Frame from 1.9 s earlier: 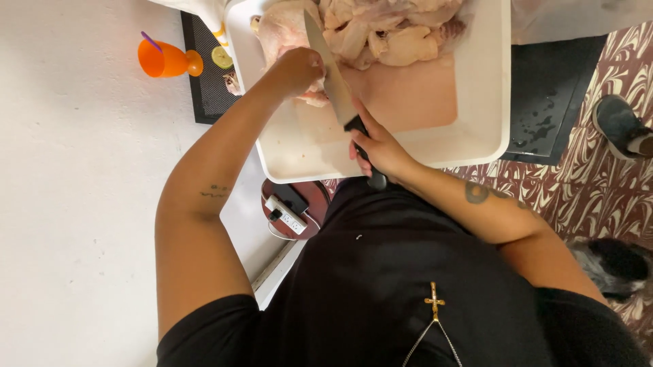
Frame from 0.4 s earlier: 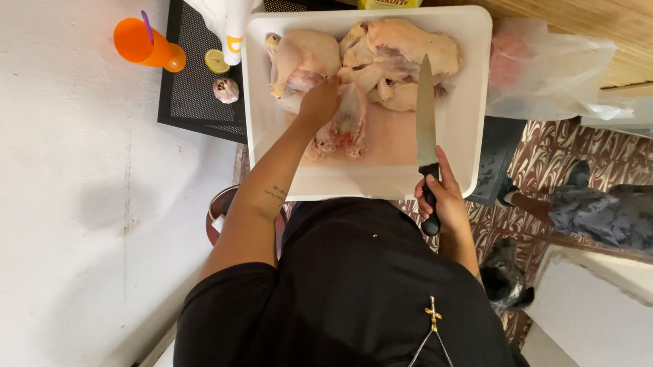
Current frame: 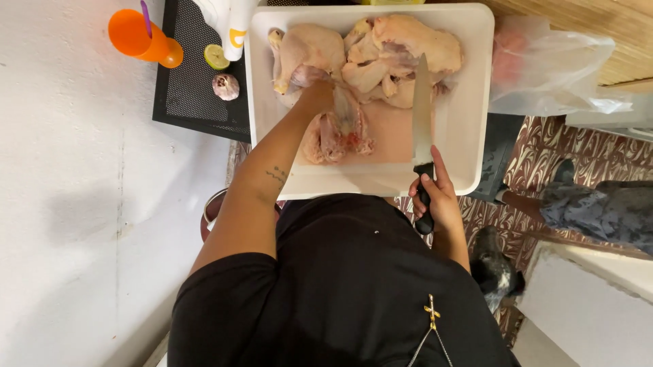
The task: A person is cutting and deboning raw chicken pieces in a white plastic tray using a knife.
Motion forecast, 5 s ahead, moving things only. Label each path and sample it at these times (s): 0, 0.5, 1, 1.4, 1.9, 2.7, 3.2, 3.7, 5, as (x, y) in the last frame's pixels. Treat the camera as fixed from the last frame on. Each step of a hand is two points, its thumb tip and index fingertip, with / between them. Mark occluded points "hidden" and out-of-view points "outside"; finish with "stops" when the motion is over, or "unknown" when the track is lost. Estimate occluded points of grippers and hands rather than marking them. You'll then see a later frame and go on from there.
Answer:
large black-handled knife: (422, 143) (416, 149) (408, 152) (407, 152) (394, 143) (419, 128) (396, 136) (382, 140) (371, 150)
raw chicken breast: (344, 125) (350, 130) (350, 133) (350, 134) (360, 131) (386, 150) (386, 158) (371, 149) (365, 144)
left hand: (331, 103)/(330, 96) (339, 111)/(333, 101) (344, 125)/(327, 119) (311, 126)/(312, 114) (335, 116)/(332, 113) (372, 155)/(378, 135) (376, 152)/(375, 147) (379, 160)/(378, 153) (383, 162)/(383, 159)
right hand: (425, 177)/(435, 149) (420, 183)/(429, 155) (413, 184)/(421, 155) (413, 183)/(419, 155) (403, 175)/(408, 145) (431, 168)/(432, 136) (417, 170)/(412, 142) (418, 165)/(403, 146) (411, 158)/(393, 149)

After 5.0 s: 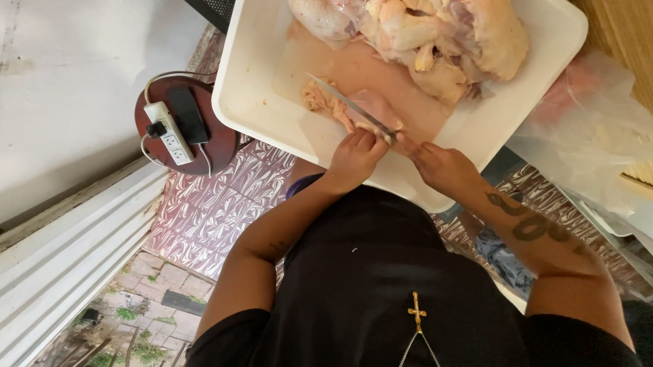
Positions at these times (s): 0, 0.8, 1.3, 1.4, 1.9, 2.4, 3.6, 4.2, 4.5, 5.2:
large black-handled knife: (375, 122) (380, 137) (371, 137) (360, 136) (360, 135) (347, 135) (374, 72) (371, 135) (354, 133) (389, 145)
raw chicken breast: (371, 110) (364, 120) (365, 121) (365, 121) (365, 119) (364, 120) (369, 119) (370, 123) (370, 123) (381, 126)
left hand: (380, 141)/(382, 138) (367, 152)/(371, 149) (363, 156)/(367, 154) (368, 161)/(371, 157) (370, 163)/(370, 162) (361, 167)/(358, 171) (351, 133)/(346, 137) (352, 149)/(349, 155) (353, 151)/(349, 155) (333, 145)/(324, 154)
right hand: (413, 156)/(400, 135) (427, 161)/(408, 147) (424, 160)/(403, 147) (413, 160)/(395, 145) (409, 155)/(387, 141) (401, 152)/(385, 143) (383, 118)/(392, 101) (407, 161)/(393, 144) (393, 156)/(376, 141) (424, 169)/(408, 153)

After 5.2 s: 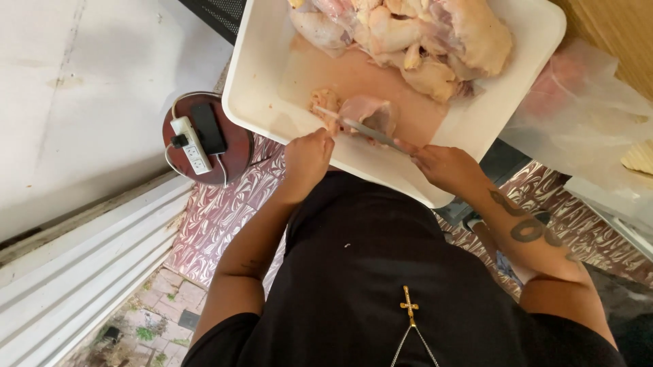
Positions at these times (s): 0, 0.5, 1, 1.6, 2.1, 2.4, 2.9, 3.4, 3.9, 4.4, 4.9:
large black-handled knife: (380, 137) (459, 136) (472, 222) (483, 162) stops
clump of chicken skin: (326, 106) (320, 103) (327, 103) (358, 51) (416, 105) (421, 95) (406, 94) (426, 121) (455, 124) (457, 110) (447, 101)
left hand: (328, 139)/(321, 149) (309, 103)/(304, 87) (317, 105)/(330, 95) (364, 73)/(373, 42) (432, 92)/(419, 99) (422, 87)/(432, 61) (421, 65)/(432, 76) (440, 104)/(450, 109) (461, 121)/(461, 118) (461, 107)/(465, 104) (450, 43)/(455, 37)
right hand: (415, 160)/(400, 146) (457, 186)/(475, 162) (441, 240)/(462, 243) (462, 202)/(477, 206) (450, 100)/(435, 98) (441, 83)/(429, 82) (397, 76)/(403, 89) (450, 91)/(451, 99) (480, 104)/(467, 107) (475, 92)/(450, 98) (487, 87)/(459, 80)

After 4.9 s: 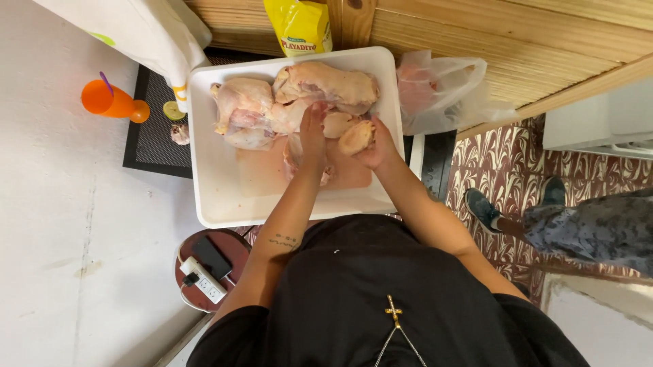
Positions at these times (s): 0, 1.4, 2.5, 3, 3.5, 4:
clump of chicken skin: (356, 138) (413, 95) hidden hidden hidden hidden
translucent plastic bag with scraps: (444, 92) (442, 88) (429, 90) stops
left hand: (315, 104)/(321, 100) (387, 46)/(402, 70) (287, 160)/(275, 160) (280, 146)/(278, 156) (276, 130)/(290, 134) (274, 152)/(270, 165)
right hand: (374, 115)/(354, 122) (417, 87)/(409, 61) (295, 171)/(297, 142) (292, 171)/(306, 158) (291, 158)/(300, 155) (291, 152)/(291, 159)

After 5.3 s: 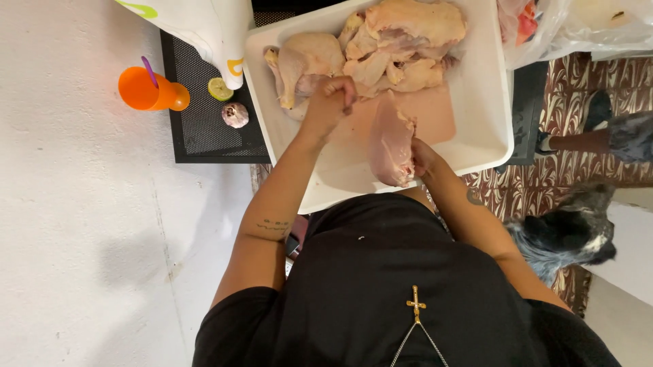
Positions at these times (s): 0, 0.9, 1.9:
raw chicken breast: (392, 141) (405, 140) (389, 137)
left hand: (353, 91)/(347, 106) (340, 131)/(328, 126) (371, 104)/(373, 102)
right hand: (453, 177)/(452, 178) (402, 130)/(401, 127) (393, 126)/(398, 103)

